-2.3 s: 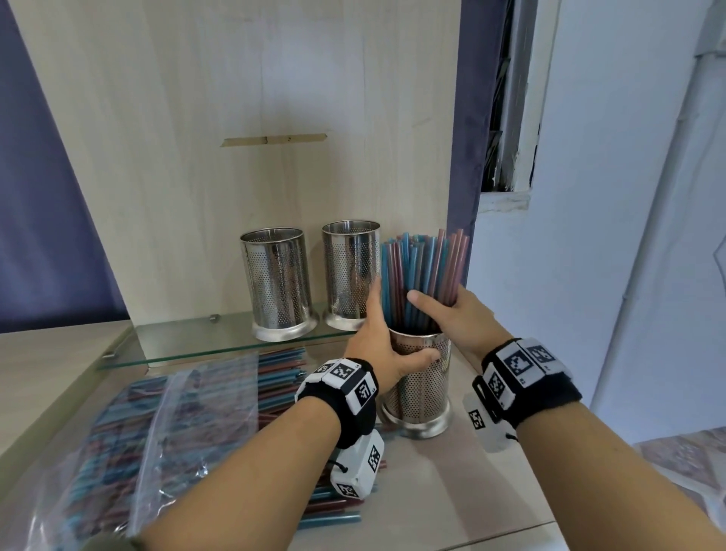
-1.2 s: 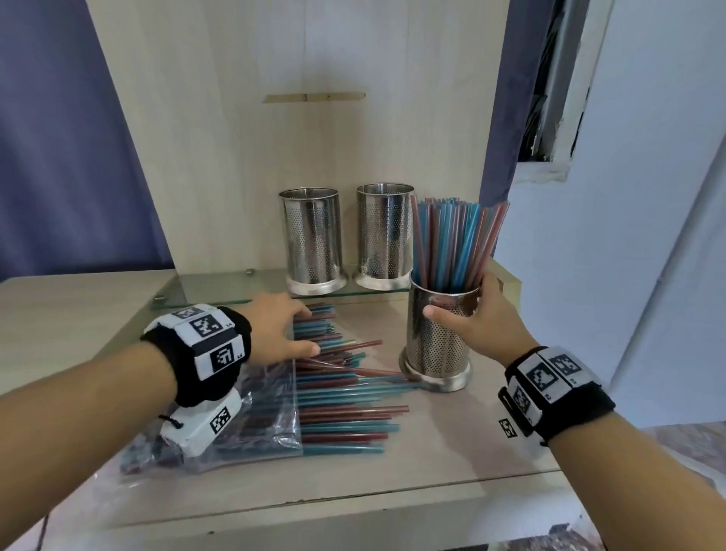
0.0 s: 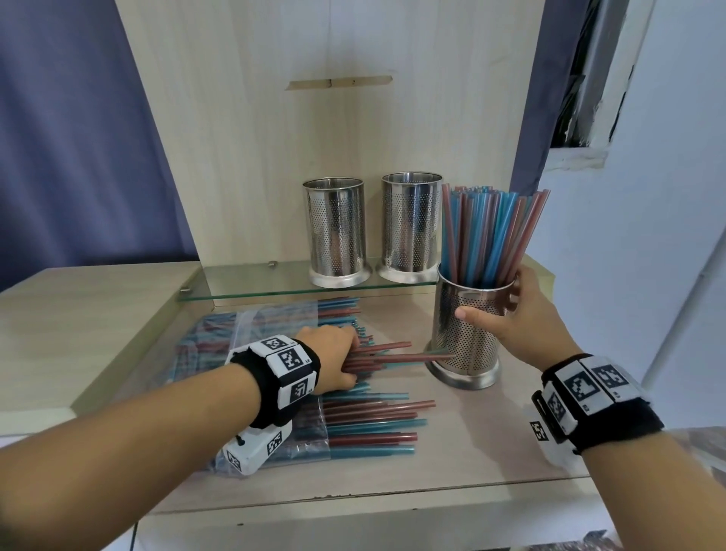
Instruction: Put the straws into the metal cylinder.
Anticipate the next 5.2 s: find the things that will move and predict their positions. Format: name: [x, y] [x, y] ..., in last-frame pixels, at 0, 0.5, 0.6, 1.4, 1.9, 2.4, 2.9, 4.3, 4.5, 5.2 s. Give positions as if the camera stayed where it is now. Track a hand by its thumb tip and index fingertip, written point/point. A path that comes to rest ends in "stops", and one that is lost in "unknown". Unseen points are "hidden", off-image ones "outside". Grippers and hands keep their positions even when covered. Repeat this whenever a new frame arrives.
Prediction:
bunch of red and blue straws: [365, 359] [362, 340] [362, 329] [361, 140] [372, 156] [410, 235] [428, 239] [488, 313] [486, 316] [494, 321]
left hand: [359, 375]/[354, 344] [360, 352]/[350, 347] [363, 340]/[355, 329] [389, 155]/[371, 111] [398, 112]/[385, 83] [424, 188]/[423, 181] [440, 44]/outside [344, 311]/[344, 294] [354, 363]/[347, 320] [361, 330]/[351, 324]
right hand: [458, 310]/[498, 258] [458, 310]/[500, 258] [458, 310]/[500, 258] [457, 311]/[496, 259] [365, 289]/[386, 216] [390, 285]/[401, 271] [409, 280]/[415, 274] [453, 269]/[463, 278] [453, 269]/[463, 278] [466, 277]/[472, 285]

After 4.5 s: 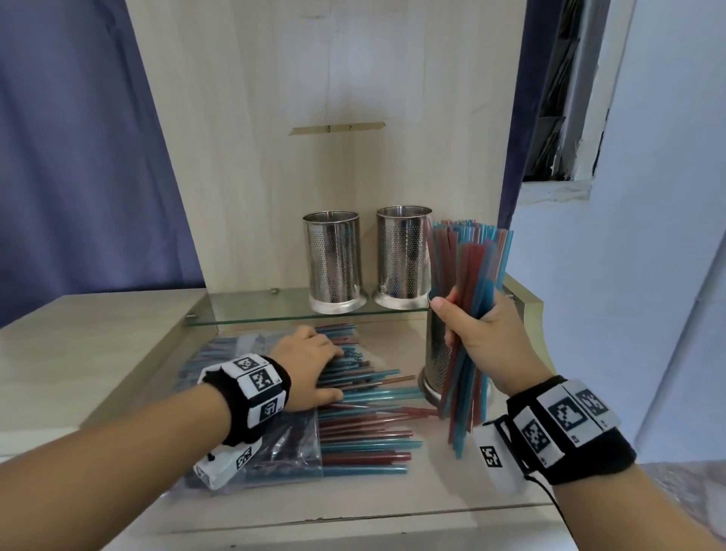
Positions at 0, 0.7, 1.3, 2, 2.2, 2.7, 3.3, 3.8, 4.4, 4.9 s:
perforated metal cylinder: [437, 357] [437, 357] [437, 357] [437, 357] [437, 357] [437, 357] [464, 358] stops
bunch of red and blue straws: [468, 341] [478, 346] [472, 345] [459, 334] [464, 326] [467, 330] [577, 169] [515, 213] [482, 248] [472, 262]
left hand: [348, 387]/[343, 345] [355, 354]/[346, 348] [410, 222]/[415, 214] [444, 238]/[460, 257] [439, 169]/[431, 155] [483, 272]/[478, 231] [494, 329]/[429, 242] [488, 328]/[431, 249] [485, 327]/[425, 251] [485, 327]/[425, 251]
right hand: [437, 296]/[448, 305] [450, 304]/[457, 312] [432, 311]/[441, 298] [418, 329]/[432, 327] [429, 322]/[438, 320] [430, 329]/[442, 328] [529, 148]/[539, 143] [482, 198]/[490, 195] [456, 247]/[470, 233] [459, 239]/[523, 175]

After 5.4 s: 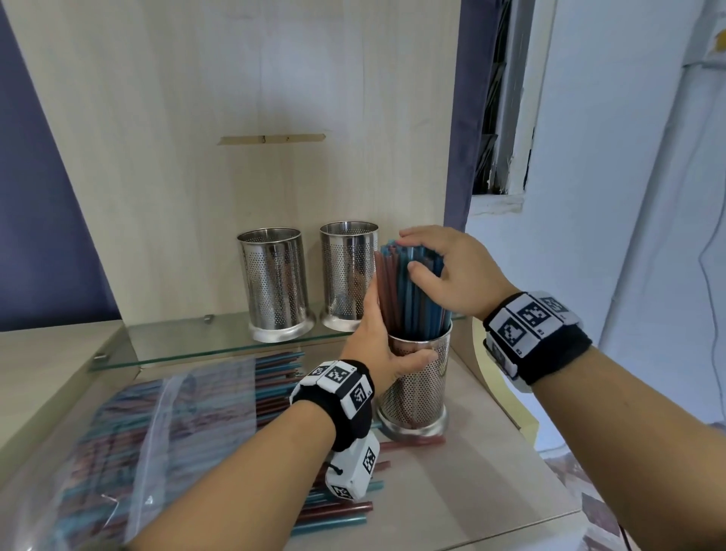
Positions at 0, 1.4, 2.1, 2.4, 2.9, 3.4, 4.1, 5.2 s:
perforated metal cylinder: [414, 386] [401, 391] [403, 393] [403, 394] [398, 399] [395, 407] stops
bunch of red and blue straws: hidden hidden [308, 442] [310, 434] [296, 394] [279, 314] [290, 269] [367, 333]
left hand: [435, 354]/[376, 271] [290, 450]/[286, 394] [306, 482]/[296, 415] [305, 459]/[290, 425] [308, 394]/[294, 389] [302, 324]/[296, 321] [314, 263]/[309, 278] [335, 176]/[325, 122]
right hand: [410, 263]/[395, 231] [392, 351]/[418, 314] [393, 360]/[422, 310] [393, 358]/[423, 311] [396, 362]/[418, 315] [468, 294]/[450, 285] [448, 110]/[424, 188] [333, 340]/[336, 322]

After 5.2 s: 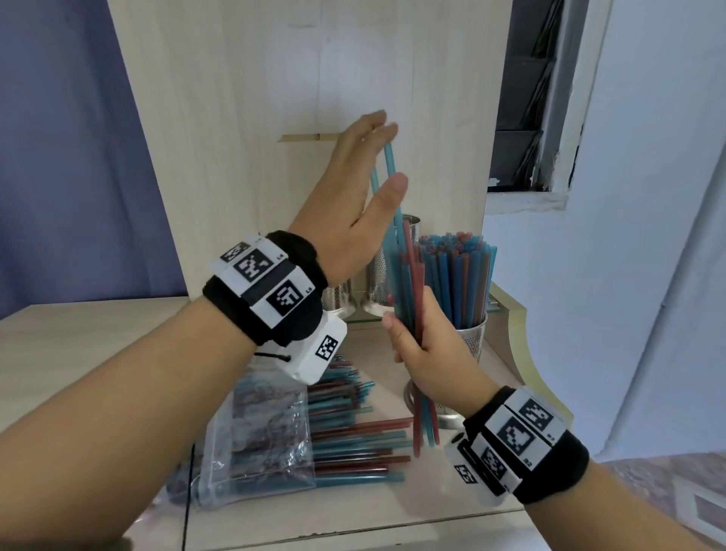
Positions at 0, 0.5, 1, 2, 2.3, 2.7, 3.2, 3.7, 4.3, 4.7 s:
perforated metal cylinder: [465, 354] [465, 354] [465, 354] [465, 354] [465, 354] [465, 354] [465, 354] [465, 354] [458, 372] [452, 370]
bunch of red and blue straws: [412, 312] [462, 328] [486, 336] [471, 333] [454, 322] [438, 326] [438, 326] [495, 310] [570, 194] [577, 183]
left hand: [396, 169]/[386, 122] [381, 331]/[378, 298] [357, 428]/[336, 400] [376, 248]/[365, 254] [378, 160]/[369, 186] [434, 216]/[438, 241] [471, 203]/[406, 68] [416, 256]/[390, 195] [468, 351]/[425, 274] [468, 351]/[421, 272]
right hand: [381, 316]/[384, 301] [431, 311]/[437, 313] [454, 319]/[456, 318] [441, 318]/[444, 317] [412, 317]/[422, 297] [383, 336]/[403, 308] [403, 331]/[418, 332] [452, 299]/[461, 294] [518, 185]/[532, 186] [522, 179]/[542, 191]

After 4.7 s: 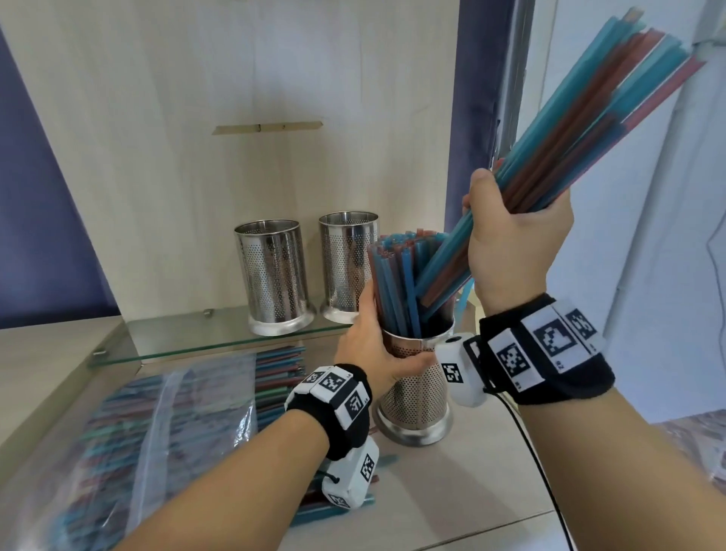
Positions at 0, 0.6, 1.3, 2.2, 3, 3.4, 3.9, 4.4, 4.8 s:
bunch of red and blue straws: [539, 170] [546, 166] [479, 213] [475, 220] [431, 234] [425, 237] [426, 284] [422, 290] [422, 290]
right hand: [480, 168]/[502, 181] [504, 151]/[524, 153] [438, 210]/[456, 201] [436, 221]/[449, 215] [397, 248]/[436, 221] [403, 174]/[437, 99] [411, 211]/[391, 211] [423, 241]/[380, 200] [409, 289]/[411, 225]

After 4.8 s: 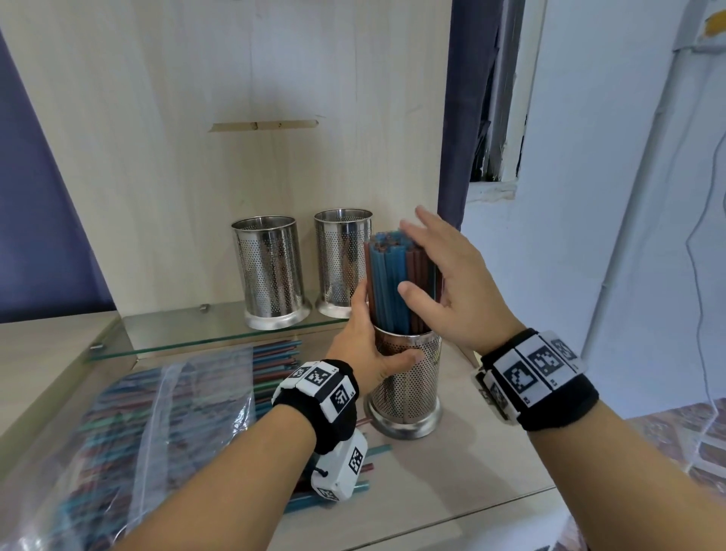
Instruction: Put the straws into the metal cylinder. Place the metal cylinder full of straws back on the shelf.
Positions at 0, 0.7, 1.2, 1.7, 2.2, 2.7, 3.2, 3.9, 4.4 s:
perforated metal cylinder: [406, 382] [405, 382] [404, 382] [391, 386] [436, 261] [411, 261] [416, 251] stops
perforated metal cylinder: [343, 261] [343, 261] [343, 261] [343, 261] [343, 261] [343, 261] [340, 263] [348, 259] [412, 360]
left hand: [426, 351]/[364, 273] [422, 348]/[362, 270] [375, 371]/[337, 283] [270, 390]/[250, 362] [274, 403]/[254, 365] [273, 404]/[254, 365] [275, 250]/[237, 206] [287, 249]/[247, 229] [287, 251]/[249, 227]
right hand: [403, 282]/[404, 221] [405, 296]/[422, 256] [390, 351]/[417, 280] [378, 361]/[411, 302] [418, 222]/[460, 197] [391, 225]/[440, 202] [317, 237]/[367, 198] [330, 246]/[377, 202] [386, 361]/[424, 287]

